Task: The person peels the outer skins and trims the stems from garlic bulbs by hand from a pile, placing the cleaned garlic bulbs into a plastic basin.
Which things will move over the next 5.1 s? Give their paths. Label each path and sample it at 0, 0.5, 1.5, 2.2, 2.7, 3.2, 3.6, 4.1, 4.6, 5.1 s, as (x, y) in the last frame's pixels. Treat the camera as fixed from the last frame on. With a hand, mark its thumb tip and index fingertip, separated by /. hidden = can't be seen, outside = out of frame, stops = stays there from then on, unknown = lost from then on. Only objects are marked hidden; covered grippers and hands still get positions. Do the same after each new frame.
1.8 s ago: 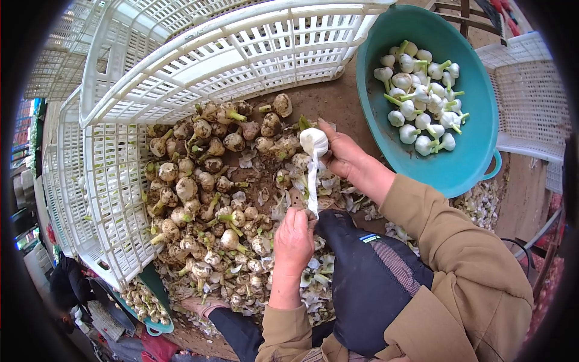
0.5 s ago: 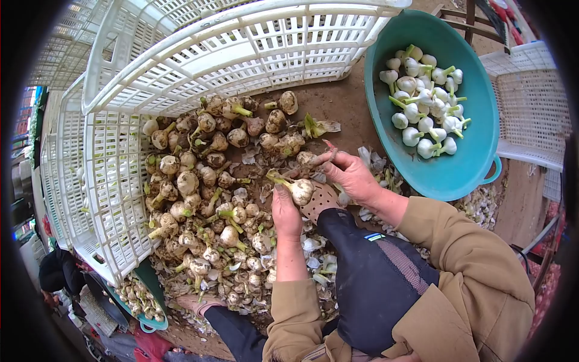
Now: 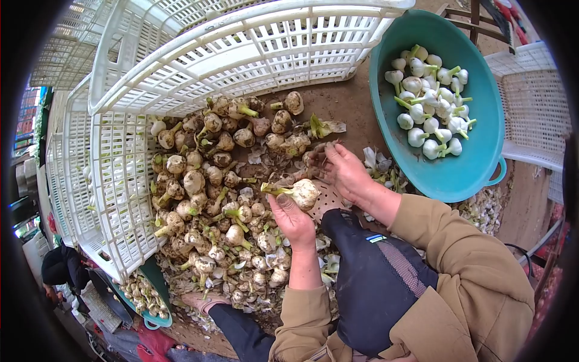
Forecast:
garlic bulb with green stem: (304, 194) (299, 189) (297, 153) (302, 194) (279, 185) (213, 17) stops
small white garlic bulb: (158, 129) (158, 129) (158, 129) (158, 129) (158, 129) (158, 129) (158, 129) (111, 145) (59, 172) hidden
garlic bulb with green stem: (311, 159) (311, 159) (311, 159) (311, 159) (311, 159) (311, 159) (307, 160) (322, 152) (292, 168) (267, 232)
small knife with red cord: (327, 148) (303, 164) (317, 123) (290, 168) (276, 161) (346, 149) (310, 141) (330, 135) (316, 155) (296, 186)
left hand: (279, 197)/(279, 182) (284, 193)/(281, 190) (295, 214)/(282, 199) (285, 204)/(281, 197) (264, 202)/(260, 170) (166, 125)/(153, 123) (153, 143)/(148, 143) (171, 127)/(160, 130) (71, 170)/(42, 178) (285, 232)/(260, 221)
right hand: (328, 143)/(316, 149) (299, 189)/(297, 178) (307, 139)/(306, 135) (294, 181)/(293, 178) (285, 179)/(281, 178) (336, 164)/(345, 152) (308, 171)/(311, 152) (320, 161)/(325, 142) (299, 149)/(291, 163) (295, 194)/(296, 199)

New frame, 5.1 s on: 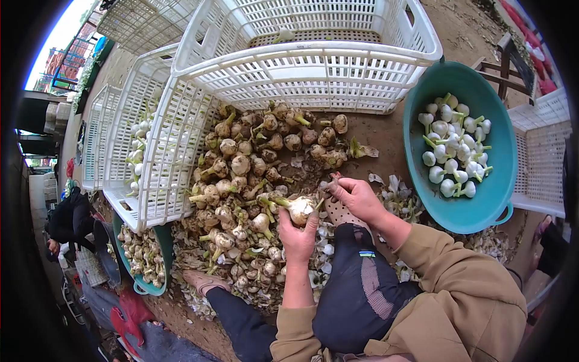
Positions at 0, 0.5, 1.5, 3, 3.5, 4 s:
garlic bulb with green stem: (301, 210) (318, 198) (315, 188) (329, 167) (320, 190) (320, 198)
small knife with red cord: (333, 180) (325, 167) (323, 168) hidden (320, 169) (313, 183)
left hand: (317, 211)/(296, 201) (334, 202)/(312, 195) (302, 194)/(299, 188) (322, 224)/(317, 220) (312, 200)/(309, 189) (313, 208)/(311, 202)
right hand: (331, 184)/(329, 193) (318, 170)/(308, 170) (312, 198)/(314, 181) (338, 150)/(333, 157) (325, 194)/(330, 182) (324, 206)/(325, 193)

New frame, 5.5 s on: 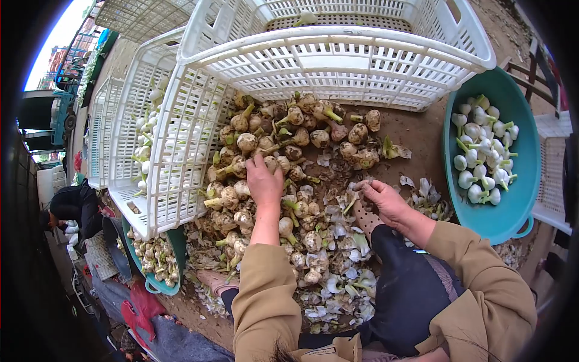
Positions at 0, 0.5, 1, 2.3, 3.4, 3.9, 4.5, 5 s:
large garlic bulb with long stem: hidden (346, 205) (349, 204) (358, 178) (359, 212) (365, 198) (353, 194) (383, 180)
small knife with red cord: (364, 184) (357, 175) (369, 169) hidden (374, 178) (370, 176) (367, 172) (355, 172)
left hand: (278, 167)/(261, 155) (362, 202)/(329, 186) (365, 214)/(330, 189) (346, 211)/(335, 196) (369, 214)/(355, 195) (360, 206)/(355, 194) (340, 204)/(340, 204) (332, 209)/(345, 199)
right hand: (362, 185)/(354, 186) (350, 179)/(341, 183) (374, 162)/(358, 167) (389, 167)/(380, 169) (365, 187)/(359, 184) (378, 178)/(360, 182) (367, 201)/(361, 175) (398, 163)/(373, 169)

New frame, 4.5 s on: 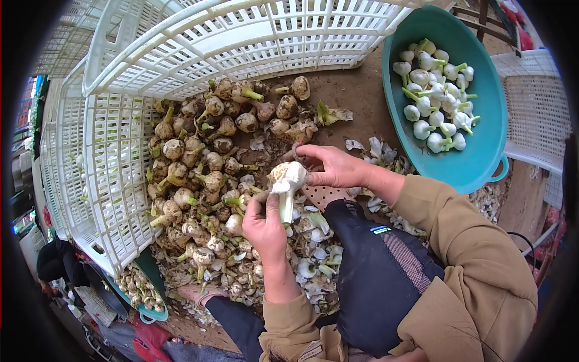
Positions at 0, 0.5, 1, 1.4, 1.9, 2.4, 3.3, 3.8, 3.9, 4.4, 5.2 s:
large garlic bulb with long stem: (289, 176) (318, 154) (299, 161) (281, 175) (318, 156) (316, 178) (312, 170) (311, 183) (310, 182) (328, 178) (315, 182)
small knife with red cord: (295, 150) (278, 155) (291, 144) (301, 135) (313, 125) (308, 151) (312, 133) (303, 160) (303, 159) (326, 143) (313, 158)
left hand: (273, 194)/(274, 194) (261, 204)/(275, 188) (260, 189)/(235, 175) (284, 194)/(268, 182) (310, 194)/(296, 173) (310, 192)/(304, 195) (256, 196)/(250, 193) (313, 193)/(307, 199) (308, 190)/(304, 198) (264, 202)/(260, 193) (317, 191)/(311, 192)
right hand: (300, 184)/(291, 154) (329, 131)/(298, 146) (304, 136)/(281, 153) (302, 170)/(284, 163) (317, 136)/(319, 145) (308, 174)/(317, 165) (315, 151)/(302, 143) (319, 173)/(298, 166) (318, 174)/(297, 167) (339, 172)/(313, 153) (329, 176)/(302, 159)

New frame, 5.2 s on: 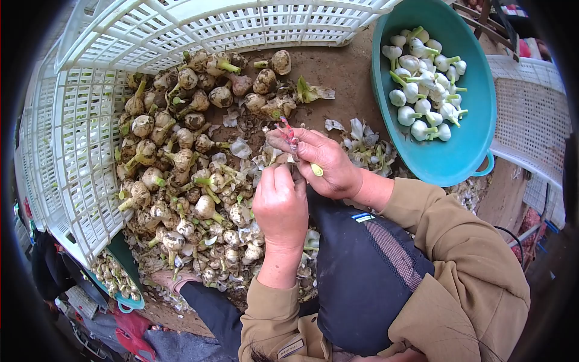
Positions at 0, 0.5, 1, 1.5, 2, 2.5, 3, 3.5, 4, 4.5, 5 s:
large garlic bulb with long stem: (291, 163) (288, 160) (288, 172) (299, 163) (424, 103) stops
garlic bulb with short stem: (254, 102) (254, 102) (254, 102) (254, 102) (254, 102) (264, 128) (263, 121) (287, 158) (282, 159) (285, 151) (308, 95)
small knife with red cord: (290, 136) (297, 139) (320, 141) (303, 107) (464, 84) (299, 116) (298, 100) (296, 117) (292, 120) (288, 124) hidden
left hand: (292, 172)/(287, 173) (285, 169)/(279, 168) (247, 167)/(241, 172) (301, 169)/(276, 148) (254, 128)/(243, 103) (272, 144)/(256, 119) (271, 121)/(246, 116) (286, 160)/(270, 141) (274, 169)/(230, 144) (252, 152)/(259, 148) (266, 193)/(264, 189)
right hand: (307, 157)/(278, 136) (298, 164)/(271, 144) (307, 183)/(276, 169) (310, 131)/(292, 117) (452, 85)/(452, 72) (288, 129)/(282, 128) (286, 110)/(282, 105) (288, 127)/(277, 126) (290, 137)/(270, 137) (288, 168)/(269, 143) (326, 79)/(316, 80)

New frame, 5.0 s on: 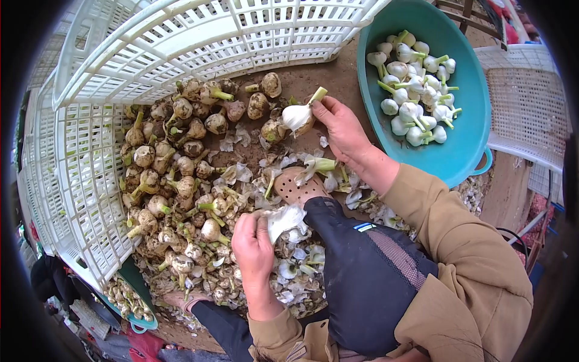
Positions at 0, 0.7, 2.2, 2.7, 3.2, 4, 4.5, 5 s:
garlic bulb with short stem: (297, 119) (293, 151) hidden hidden hidden hidden hidden hidden
garlic bulb with thick green stem: (273, 131) (273, 131) (288, 175) (291, 167) (286, 141) (293, 153) (290, 161) (300, 166)
small knife with red cord: hidden hidden hidden (304, 140) hidden hidden hidden (321, 146)
left hand: (265, 216)/(263, 212) (285, 204)/(278, 197) (283, 174)/(233, 157) (259, 170)/(266, 166) (296, 173)/(258, 148) (290, 197)/(283, 191) (276, 178)/(268, 179) (268, 157)/(267, 166)
right hand: (313, 101)/(303, 103) (300, 127)/(295, 136) (293, 148)/(278, 166) (300, 174)/(287, 147) (306, 137)/(288, 126) (293, 129)/(293, 129) (291, 139)/(297, 142) (313, 156)/(317, 159)

